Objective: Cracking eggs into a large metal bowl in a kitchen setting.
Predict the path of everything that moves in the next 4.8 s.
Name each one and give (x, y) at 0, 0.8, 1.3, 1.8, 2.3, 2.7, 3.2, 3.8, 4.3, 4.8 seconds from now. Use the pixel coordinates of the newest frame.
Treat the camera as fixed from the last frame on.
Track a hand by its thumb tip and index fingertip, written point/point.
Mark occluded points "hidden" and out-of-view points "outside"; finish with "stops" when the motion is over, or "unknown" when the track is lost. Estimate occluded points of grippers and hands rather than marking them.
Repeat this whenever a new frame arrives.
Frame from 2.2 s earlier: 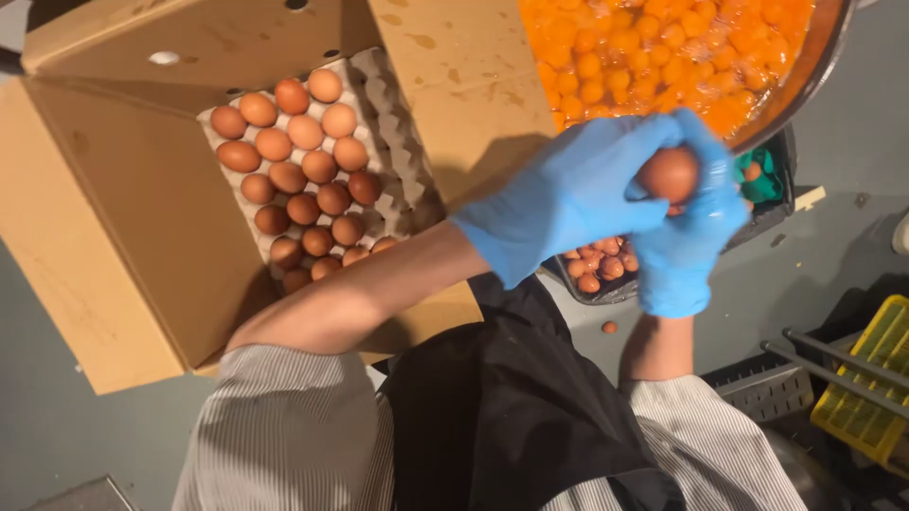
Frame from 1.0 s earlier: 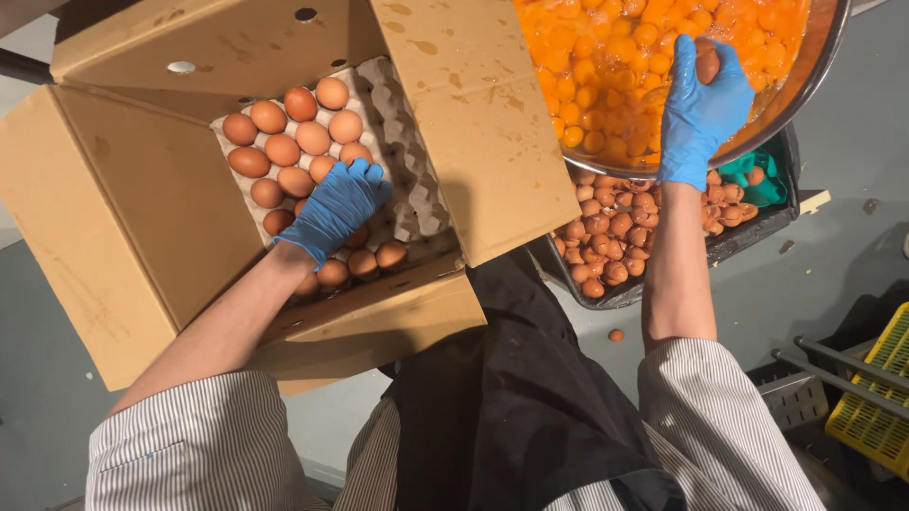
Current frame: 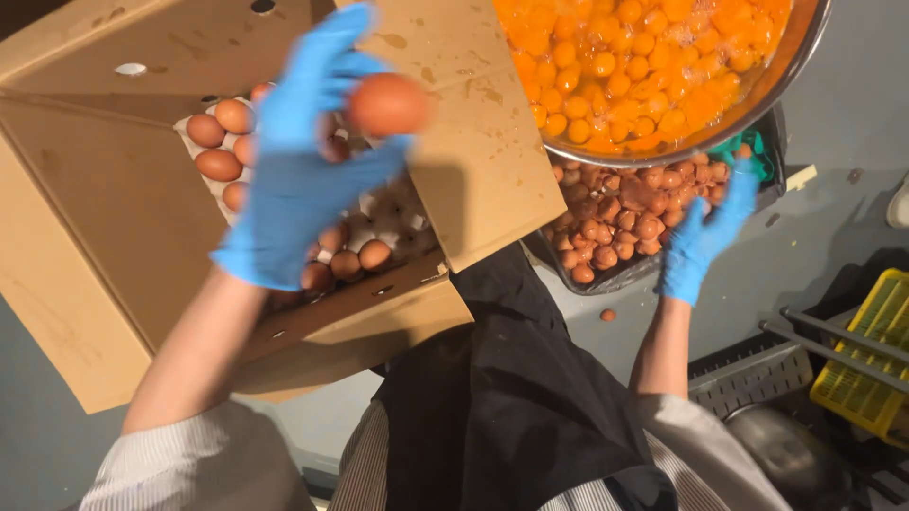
brown egg: (388, 106) (697, 122) (738, 48) hidden hidden hidden hidden hidden hidden hidden
brown egg: (297, 174) (297, 174) (349, 126) (401, 77) (677, 167) (673, 67) (802, 99) hidden hidden hidden
brown egg: (302, 135) (302, 135) (302, 135) (302, 135) (302, 135) (308, 104) (315, 63) (654, 138) (684, 33) (811, 46)
left hand: (405, 146)/(368, 19) (345, 54)/(332, 34) (324, 162)/(327, 162) (418, 116)/(385, 52) (518, 94)/(497, 12) (314, 139)/(323, 121) (338, 98)/(299, 43) (413, 64)/(399, 49) (298, 107)/(306, 84) (302, 116)/(294, 80)
right hand: (686, 190)/(730, 159) (668, 119)/(699, 121) (712, 45)/(720, 69) (758, 122)/(851, 75) (657, 161)/(689, 154) (651, 54)/(690, 30) (829, 97)/(900, 73) (644, 138)/(680, 120) (653, 25)/(679, 16) (772, 37)/(782, 56)

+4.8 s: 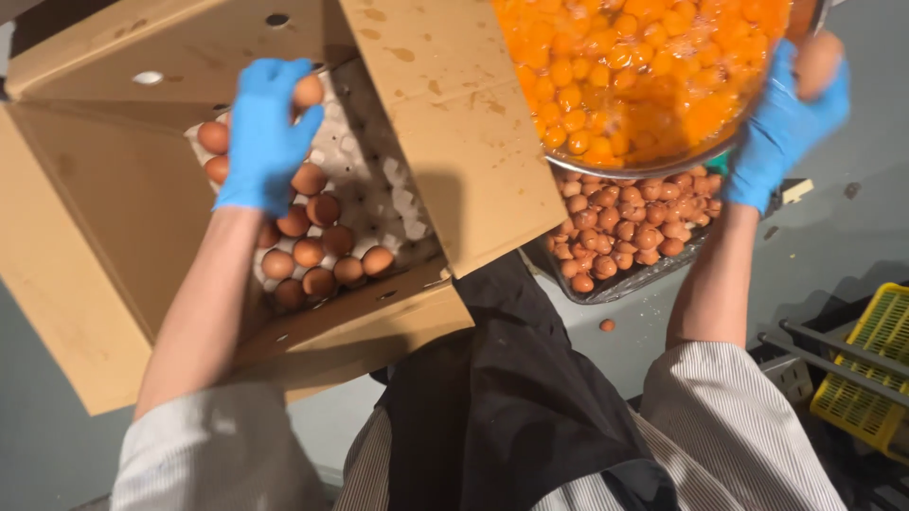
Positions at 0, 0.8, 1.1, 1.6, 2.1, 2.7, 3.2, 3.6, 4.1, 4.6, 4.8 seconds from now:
brown egg: (307, 91) (648, 167) (698, 95) (739, 43) (792, 86) hidden hidden hidden hidden hidden hidden
brown egg: (376, 261) (376, 261) (376, 261) (378, 257) (380, 252) (658, 136) (719, 108) (750, 80) hidden hidden hidden
brown egg: (338, 240) (338, 240) (338, 240) (338, 240) (338, 240) (338, 240) (338, 240) (429, 213) (656, 147) (691, 90) (709, 59)
brown egg: (324, 209) (324, 209) (324, 209) (324, 209) (324, 209) (324, 209) (324, 209) (324, 209) (324, 209) (446, 185) (497, 175)
left hand: (314, 111)/(309, 75) (447, 72)/(421, 26) (345, 199)/(343, 181) (392, 259)/(389, 256) (377, 260)/(385, 243) (663, 161)/(674, 52) (344, 193)/(345, 178) (340, 242)/(336, 240) (640, 177)/(651, 58) (332, 209)/(337, 198) (316, 210)/(321, 199)
right hand: (778, 54)/(788, 73) (642, 159)/(669, 142) (665, 88)/(679, 95) (729, 46)/(707, 52) (810, 91)/(770, 77) (612, 158)/(665, 93) (692, 103)/(728, 101) (710, 68)/(763, 38) (610, 147)/(642, 105) (672, 80)/(712, 74) (687, 57)/(734, 26)

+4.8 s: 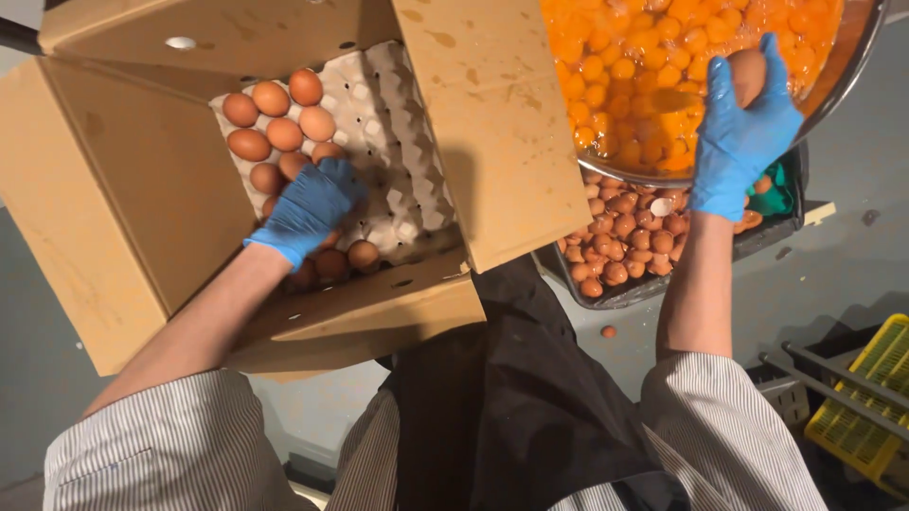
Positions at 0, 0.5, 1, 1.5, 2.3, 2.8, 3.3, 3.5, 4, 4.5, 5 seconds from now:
brown egg: (477, 182) (675, 158) (723, 138) (791, 95) hidden hidden hidden hidden hidden hidden hidden
brown egg: (327, 152) (327, 152) (338, 162) (344, 168) (687, 172) (768, 105) hidden hidden hidden hidden hidden
brown egg: (364, 255) (364, 255) (364, 255) (364, 255) (364, 255) (370, 263) (639, 162) (730, 171) (738, 101) hidden hidden
brown egg: (317, 124) (317, 124) (317, 124) (317, 124) (317, 124) (317, 124) (317, 124) (317, 124) (333, 137) (578, 128) (698, 160)
left hand: (334, 199)/(340, 189) (646, 199)/(673, 88) (338, 152)/(336, 150) (329, 160)/(335, 154) (456, 147)/(445, 88) (372, 267)/(365, 256) (637, 192)/(639, 131) (589, 136)/(558, 61) (312, 130)/(311, 129) (589, 169)/(580, 95) (332, 103)/(318, 91)
right hand: (718, 74)/(767, 47) (596, 195)/(705, 94) (692, 124)/(730, 121) (773, 76)/(759, 99) (673, 172)/(705, 166) (744, 109)/(798, 77) (591, 197)/(719, 100) (700, 158)/(738, 140) (717, 89)/(763, 69) (652, 205)/(800, 120) (674, 156)/(696, 154)

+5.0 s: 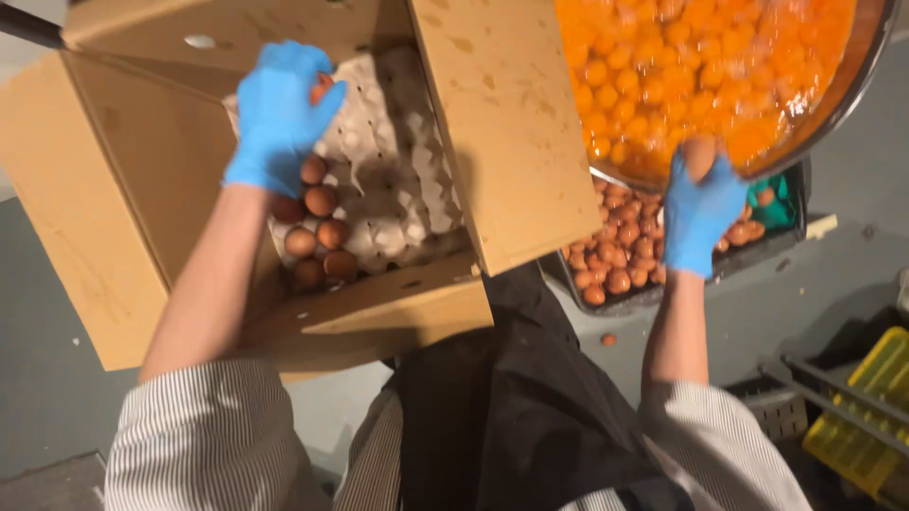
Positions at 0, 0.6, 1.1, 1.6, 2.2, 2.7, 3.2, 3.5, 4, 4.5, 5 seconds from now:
brown egg: (699, 156) (790, 193) hidden hidden hidden hidden hidden hidden hidden hidden hidden
brown egg: (321, 88) (360, 60) (713, 174) (741, 97) (887, 133) hidden hidden hidden hidden hidden hidden
brown egg: (281, 90) (281, 90) (281, 90) (292, 101) (277, 81) (716, 141) (748, 179) (709, 175) (870, 158) hidden hidden
brown egg: (295, 131) (295, 131) (295, 131) (295, 131) (295, 131) (295, 131) (295, 131) (295, 131) (290, 105) (665, 168) (732, 137)
left hand: (337, 90)/(323, 77) (378, 89)/(355, 51) (547, 109)/(527, 34) (284, 105)/(277, 94) (280, 96)/(263, 66) (694, 178)/(711, 61) (316, 54)/(298, 33) (300, 133)/(300, 128) (292, 125)/(281, 100) (662, 192)/(679, 90) (335, 131)/(319, 100)
right hand: (675, 154)/(697, 152) (781, 198)/(835, 193) (693, 163)/(726, 151) (712, 88)/(744, 89) (873, 108)/(887, 95) (642, 169)/(729, 101) (720, 178)/(746, 160) (687, 164)/(720, 165) (837, 141)/(878, 130) (612, 199)/(707, 130) (708, 130)/(750, 123)

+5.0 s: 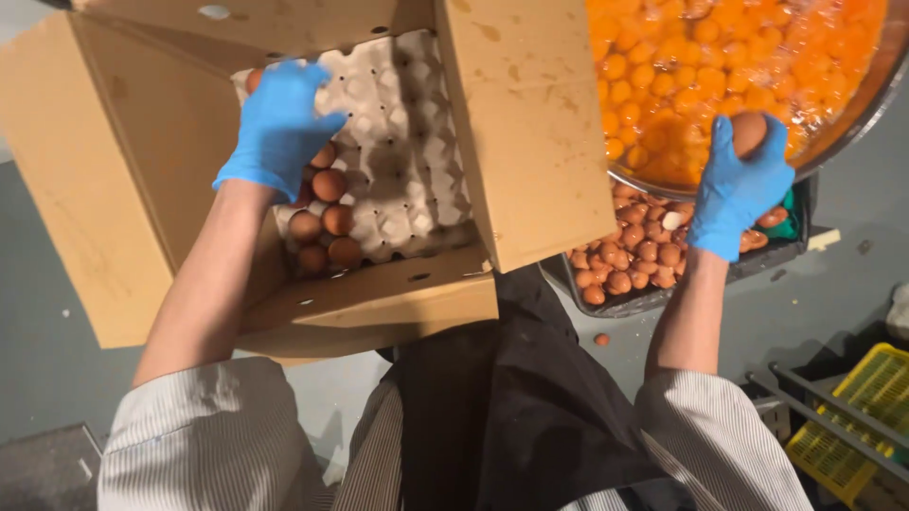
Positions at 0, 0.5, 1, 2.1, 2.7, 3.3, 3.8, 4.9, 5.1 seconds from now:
brown egg: (747, 133) (854, 166) hidden hidden hidden hidden hidden hidden hidden
brown egg: (322, 155) (304, 74) (734, 167) hidden hidden hidden hidden hidden hidden
brown egg: (330, 185) (330, 185) (330, 185) (691, 141) (778, 106) hidden hidden hidden hidden
brown egg: (338, 219) (338, 219) (338, 219) (338, 219) (338, 219) (551, 82) (720, 156) (812, 76) (828, 79)
brown egg: (345, 251) (345, 251) (345, 251) (345, 251) (345, 251) (345, 251) (345, 251) (326, 199) (326, 177)
left hand: (339, 111)/(323, 78) (316, 97)/(291, 62) (561, 96)/outside (669, 185)/(695, 58) (316, 189)/(311, 172) (553, 119)/(533, 23) (366, 215)/(353, 181) (323, 212)/(324, 194) (330, 149)/(336, 163)
right hand: (722, 126)/(765, 120) (847, 183)/outside (704, 157)/(738, 144) (600, 175)/(690, 86) (753, 91)/(786, 74) (667, 176)/(812, 94) (684, 150)/(718, 149) (807, 60)/(790, 102) (817, 67)/(807, 104)

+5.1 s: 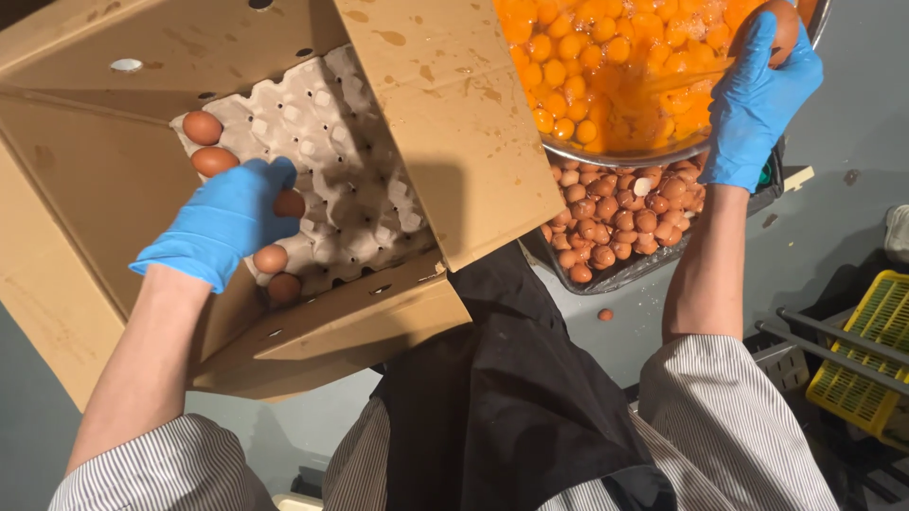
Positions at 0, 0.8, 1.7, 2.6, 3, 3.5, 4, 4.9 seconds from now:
brown egg: (287, 203) (650, 127) (752, 50) hidden hidden hidden hidden hidden
brown egg: (202, 128) (202, 128) (206, 117) (703, 134) (755, 54) (848, 103) hidden hidden
brown egg: (214, 160) (214, 160) (214, 160) (222, 158) (224, 157) (218, 162) (327, 104) (691, 75)
left hand: (286, 175)/(298, 187) (625, 141)/(622, 46) (218, 127)/(201, 112) (223, 70)/(218, 66) (236, 163)/(225, 160) (224, 165)/(215, 165) (364, 126)/(318, 59) (263, 225)/(255, 203)
right hand: (763, 21)/(761, 59) (610, 135)/(657, 93) (739, 29)/(766, 7) (673, 132)/(697, 123) (727, 39)/(772, 26) (838, 78)/(877, 60) (667, 118)/(677, 99) (666, 76)/(701, 64)

